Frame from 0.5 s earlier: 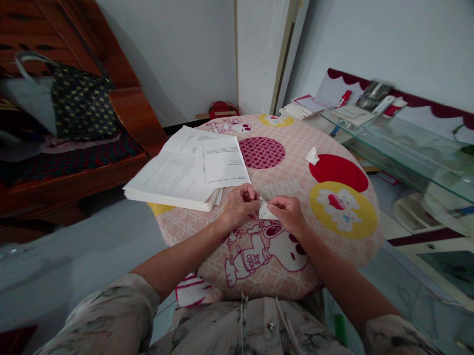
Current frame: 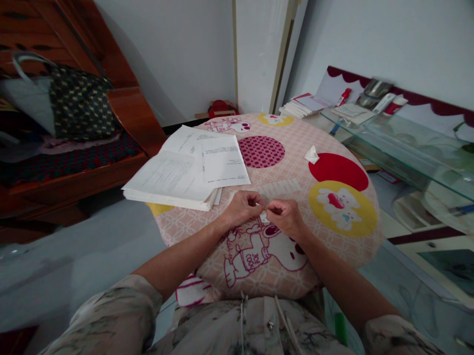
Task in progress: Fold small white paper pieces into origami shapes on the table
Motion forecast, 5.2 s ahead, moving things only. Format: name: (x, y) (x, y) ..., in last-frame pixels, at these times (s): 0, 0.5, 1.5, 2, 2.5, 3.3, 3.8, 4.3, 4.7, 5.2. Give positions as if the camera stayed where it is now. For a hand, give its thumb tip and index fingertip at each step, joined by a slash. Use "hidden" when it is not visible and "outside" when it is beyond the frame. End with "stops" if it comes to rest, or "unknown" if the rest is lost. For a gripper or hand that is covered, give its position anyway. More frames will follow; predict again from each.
small folded white paper: (264, 215) (265, 215) (262, 204) (263, 204) (266, 200) (262, 200) (264, 199) (266, 198) stops
left hand: (265, 209)/(263, 210) (262, 209)/(264, 208) (260, 192)/(250, 204) (259, 189)/(251, 208) (261, 190)/(259, 201) (261, 192)/(260, 195) (262, 190)/(260, 197) (262, 190)/(261, 196) (263, 191)/(261, 196) (265, 197)/(265, 190)
right hand: (269, 211)/(272, 218) (269, 211)/(270, 216) (272, 200)/(278, 208) (270, 201)/(267, 202) (273, 198)/(269, 196) (268, 200)/(265, 196) (268, 198)/(264, 198) (271, 194)/(264, 198) (268, 198)/(265, 200) (269, 197)/(267, 196)

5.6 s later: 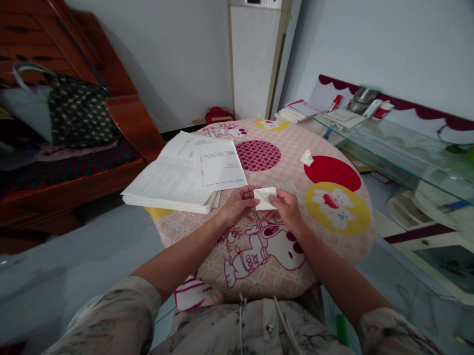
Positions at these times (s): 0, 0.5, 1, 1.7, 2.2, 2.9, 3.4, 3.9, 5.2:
small folded white paper: (265, 198) (263, 198) (261, 199) (261, 179) (260, 183) stops
left hand: (261, 202)/(261, 191) (258, 198)/(258, 189) (259, 199)/(259, 194) (262, 181)/(262, 178) (263, 182)/(263, 181) (264, 179)/(261, 185) (263, 179)/(261, 180) (260, 179)/(258, 177) (260, 179)/(255, 182)
right hand: (267, 198)/(265, 196) (268, 198)/(264, 199) (266, 199)/(265, 202) (267, 181)/(271, 191) unknown

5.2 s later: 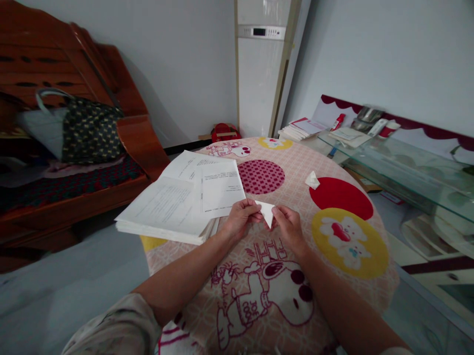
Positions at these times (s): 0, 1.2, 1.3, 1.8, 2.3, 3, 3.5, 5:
left hand: (263, 206)/(258, 209) (267, 212)/(261, 204) (264, 211)/(256, 208) (265, 206)/(261, 211) (268, 210)/(263, 213) (269, 218)/(265, 220) (267, 218)/(266, 218) (265, 209)/(262, 208)
right hand: (273, 209)/(270, 218) (274, 208)/(271, 218) (274, 208)/(272, 220) (273, 211)/(271, 222) (273, 211)/(267, 210) (270, 212)/(264, 214) (270, 213)/(265, 208) (269, 210)/(267, 209)

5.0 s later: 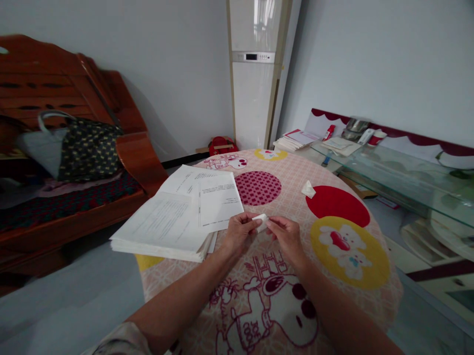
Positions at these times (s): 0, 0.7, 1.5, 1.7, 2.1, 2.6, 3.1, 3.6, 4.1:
small folded white paper: (261, 222) (263, 230) (265, 238) (264, 235) (263, 229) (263, 227) stops
left hand: (264, 221)/(261, 221) (267, 226)/(260, 230) (266, 228)/(260, 233) (265, 225)/(259, 231) (267, 225)/(262, 231) (268, 227)/(261, 233) (270, 234)/(266, 232) stops
right hand: (268, 222)/(266, 221) (268, 226)/(266, 233) (267, 227)/(267, 233) (267, 226)/(266, 232) (265, 227)/(265, 237) (264, 229)/(266, 239) stops

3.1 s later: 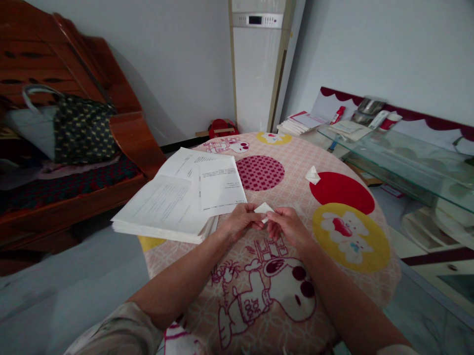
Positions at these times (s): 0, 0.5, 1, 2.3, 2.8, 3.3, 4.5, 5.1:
small folded white paper: (264, 210) (266, 211) (266, 209) (263, 210) (262, 221) (260, 219) (264, 211) (264, 211)
left hand: (271, 218)/(266, 217) (269, 218)/(268, 215) (270, 215)/(267, 214) (271, 220)/(265, 224) (268, 209)/(262, 218) (265, 206)/(256, 216) (266, 206)/(259, 214) (264, 203)/(258, 218)

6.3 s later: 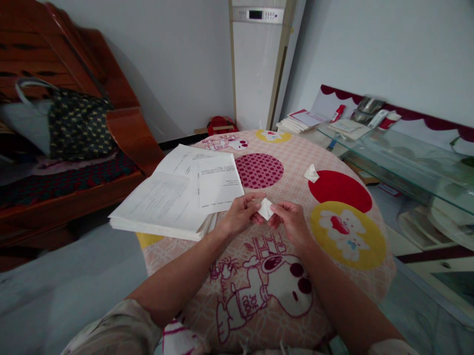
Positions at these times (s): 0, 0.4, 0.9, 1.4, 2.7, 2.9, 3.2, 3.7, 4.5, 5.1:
left hand: (266, 206)/(265, 204) (267, 208)/(267, 206) (268, 213)/(266, 208) (261, 201)/(258, 207) (259, 200)/(253, 207) (259, 200)/(254, 207) (260, 202)/(255, 209) (264, 207)/(256, 205) (268, 211)/(260, 217) (267, 208)/(257, 218)
right hand: (271, 206)/(271, 214) (274, 205)/(274, 212) (273, 207)/(270, 212) (272, 210)/(266, 209) (263, 212)/(262, 211) (263, 211)/(262, 211) (265, 209)/(262, 214) (273, 207)/(269, 212) (268, 210)/(266, 216) (268, 211)/(266, 216)

